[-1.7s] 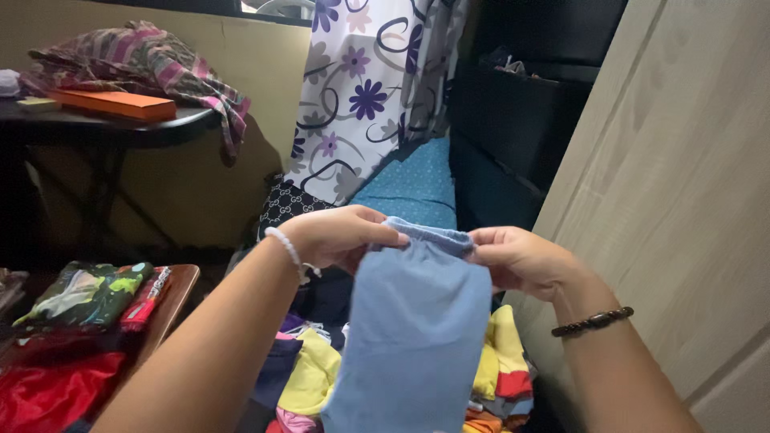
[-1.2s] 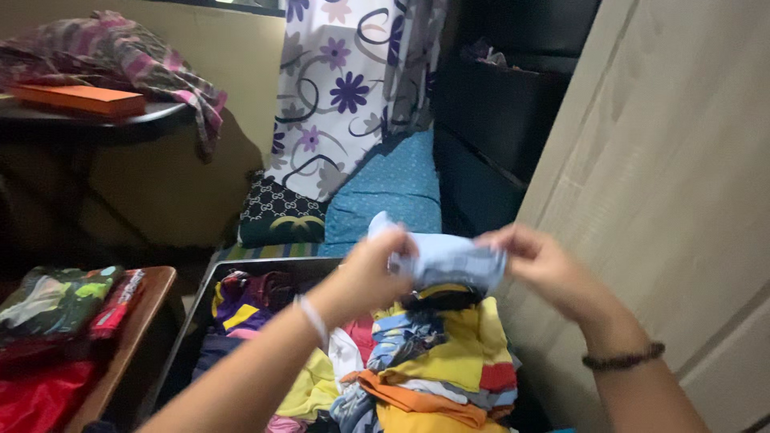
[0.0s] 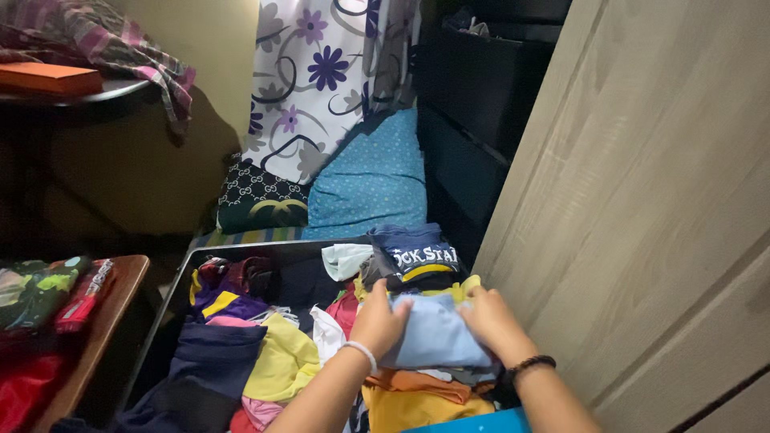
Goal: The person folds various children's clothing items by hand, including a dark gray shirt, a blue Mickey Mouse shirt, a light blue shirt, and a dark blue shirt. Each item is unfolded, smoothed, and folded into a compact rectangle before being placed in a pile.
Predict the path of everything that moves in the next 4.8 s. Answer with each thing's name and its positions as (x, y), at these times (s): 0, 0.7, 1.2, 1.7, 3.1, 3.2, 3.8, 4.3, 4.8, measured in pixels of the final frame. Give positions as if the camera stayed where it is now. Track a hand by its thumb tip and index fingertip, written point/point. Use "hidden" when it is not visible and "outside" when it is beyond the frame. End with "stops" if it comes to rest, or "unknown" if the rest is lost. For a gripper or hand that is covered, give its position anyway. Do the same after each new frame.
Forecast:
light blue shorts: (433, 332) (413, 338) (406, 335) (413, 334) outside outside outside outside outside
left hand: (408, 299)/(387, 277) (411, 342)/(386, 308) (403, 337)/(393, 354) (414, 336)/(419, 326) outside/(4, 273) outside outside outside outside
right hand: (460, 306)/(469, 291) (422, 335)/(426, 301) (426, 330)/(429, 301) (441, 324)/(447, 299) (92, 248)/(71, 265) (27, 276)/(25, 267) outside outside (115, 300)/(89, 274)

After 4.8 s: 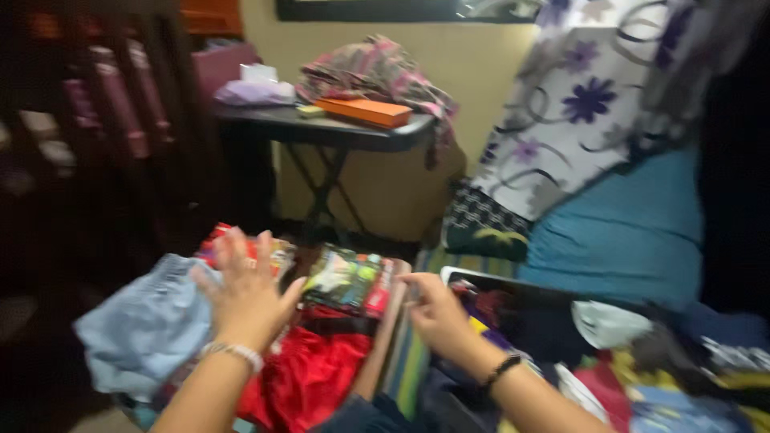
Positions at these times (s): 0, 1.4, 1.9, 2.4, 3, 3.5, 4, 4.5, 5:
navy shirt with black stripe and white logo: (451, 391) (591, 333) (585, 363) (591, 385) (609, 396) (619, 400) (609, 354) (594, 374) (596, 396)
left hand: (301, 283)/(262, 232) (617, 297)/(609, 288) (583, 343)/(588, 340) (597, 356)/(588, 359) (598, 360)/(592, 367) (612, 361)/(611, 373) (633, 360)/(617, 332) (582, 320)/(585, 326) (584, 337)/(586, 341)
right hand: (415, 308)/(403, 281) (587, 366)/(589, 341) (600, 374)/(612, 333) (623, 353)/(612, 346) (652, 361)/(659, 346) (687, 367)/(687, 342) (666, 365)/(658, 328) (634, 358)/(632, 360) (621, 370)/(610, 360)

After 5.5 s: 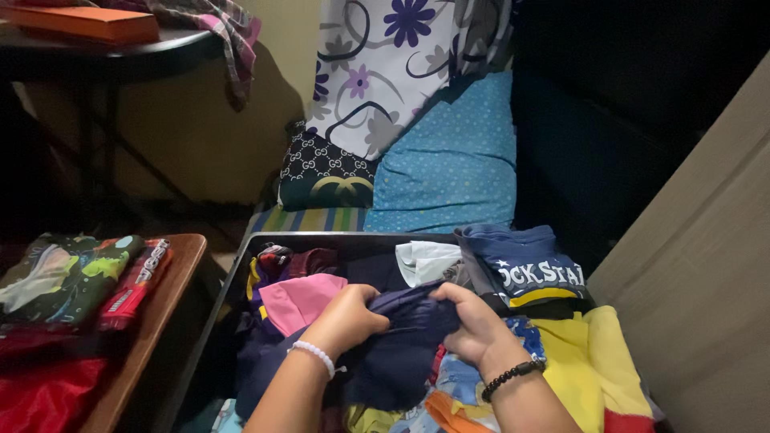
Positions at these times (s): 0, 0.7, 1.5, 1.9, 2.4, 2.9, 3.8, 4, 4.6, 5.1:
navy shirt with black stripe and white logo: (395, 343) (397, 327) (403, 315) (434, 283) (401, 300) (401, 305) (406, 319) (397, 318) (403, 326) (394, 323)
left hand: (386, 324)/(381, 308) (390, 289)/(408, 279) (382, 317)/(374, 286) (363, 290)/(355, 258) (355, 265)/(370, 264) (339, 282)/(337, 271) (375, 278)/(372, 271) (368, 267)/(377, 263) (370, 275)/(385, 284) (367, 257)/(399, 267)
right hand: (432, 292)/(418, 295) (417, 292)/(417, 283) (486, 251)/(475, 262) (579, 253)/(557, 260) (442, 269)/(469, 244) (462, 283)/(456, 274) (437, 286)/(435, 275) (409, 298)/(404, 291) (450, 268)/(408, 278) (419, 285)/(419, 263)

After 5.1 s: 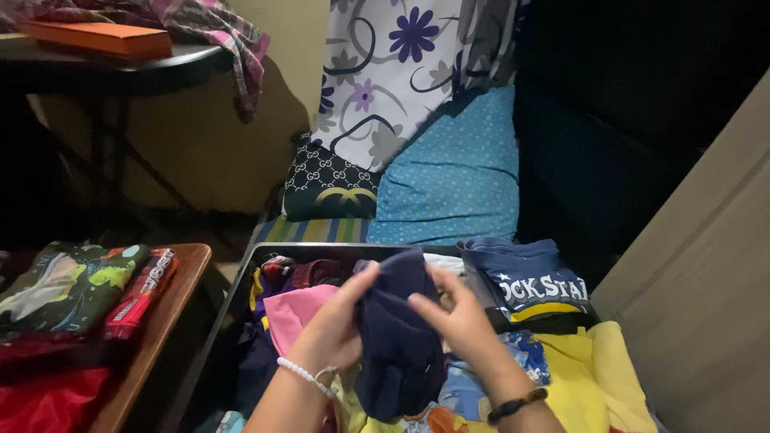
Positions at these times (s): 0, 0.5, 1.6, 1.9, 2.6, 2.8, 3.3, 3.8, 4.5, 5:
navy shirt with black stripe and white logo: (399, 334) (404, 331) (419, 340) (397, 319) (375, 326) (378, 329) (385, 328) (387, 335) (391, 344) (368, 338)
left hand: (374, 269)/(406, 279) (387, 302)/(394, 304) (414, 319)/(402, 305) (315, 254)/(318, 246) (297, 266)/(283, 258) (339, 283)/(325, 284) (376, 347)/(377, 325) (371, 337)/(365, 287) (389, 299)/(385, 298) (305, 265)/(287, 270)
right hand: (424, 297)/(425, 275) (468, 268)/(470, 262) (465, 280)/(429, 283) (462, 284)/(436, 285) (415, 335)/(416, 318) (413, 343)/(419, 328) (417, 318)/(407, 284) (406, 334)/(402, 309) (404, 317)/(413, 292) (407, 319)/(419, 295)

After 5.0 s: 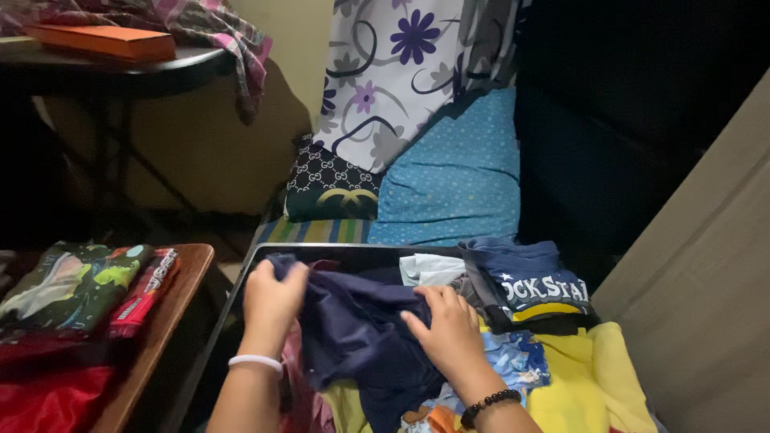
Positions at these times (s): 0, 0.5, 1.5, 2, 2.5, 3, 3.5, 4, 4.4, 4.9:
navy shirt with black stripe and white logo: (367, 337) (390, 336) (387, 336) (390, 354) (389, 333) (387, 316) (401, 325) (382, 308) (410, 265) (422, 258)
left hand: (305, 264)/(287, 269) (364, 304)/(369, 291) (356, 306)/(355, 305) (408, 309)/(407, 293) (303, 299)/(308, 290) (289, 255)/(301, 256) (346, 339)/(353, 313) (253, 243)/(271, 229) (262, 153)/(268, 127) (209, 181)/(244, 168)
right hand: (406, 317)/(418, 294) (439, 290)/(443, 290) (437, 296)/(443, 284) (419, 300)/(420, 286) (475, 271)/(474, 264) (470, 273)/(464, 267) (455, 285)/(466, 281) (521, 274)/(502, 256) (591, 210)/(569, 193) (641, 203)/(609, 188)

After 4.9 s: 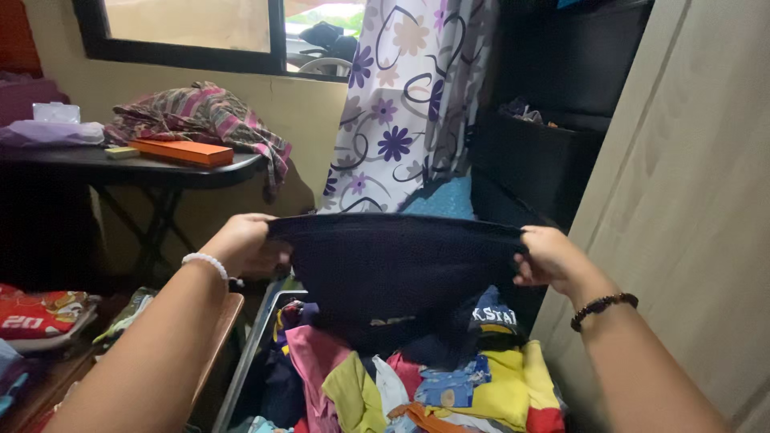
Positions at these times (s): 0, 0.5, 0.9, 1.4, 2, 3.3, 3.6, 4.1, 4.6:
navy shirt with black stripe and white logo: (397, 279) (384, 307) (370, 256) (372, 249) (368, 273) (386, 263) (385, 274) (408, 251) (456, 430)
left hand: (268, 233)/(288, 226) (261, 261)/(270, 261) (245, 194)/(257, 172) (267, 170)/(268, 167) (320, 210)/(301, 181) (298, 199)/(295, 187) (304, 201)/(308, 188) (302, 243)/(320, 218) unknown
right hand: (522, 242)/(507, 234) (513, 291)/(497, 290) (513, 213)/(491, 202) (500, 233)/(506, 231) (450, 211)/(425, 232) (501, 207)/(503, 218) (510, 199)/(509, 204) (539, 223)/(538, 238) outside

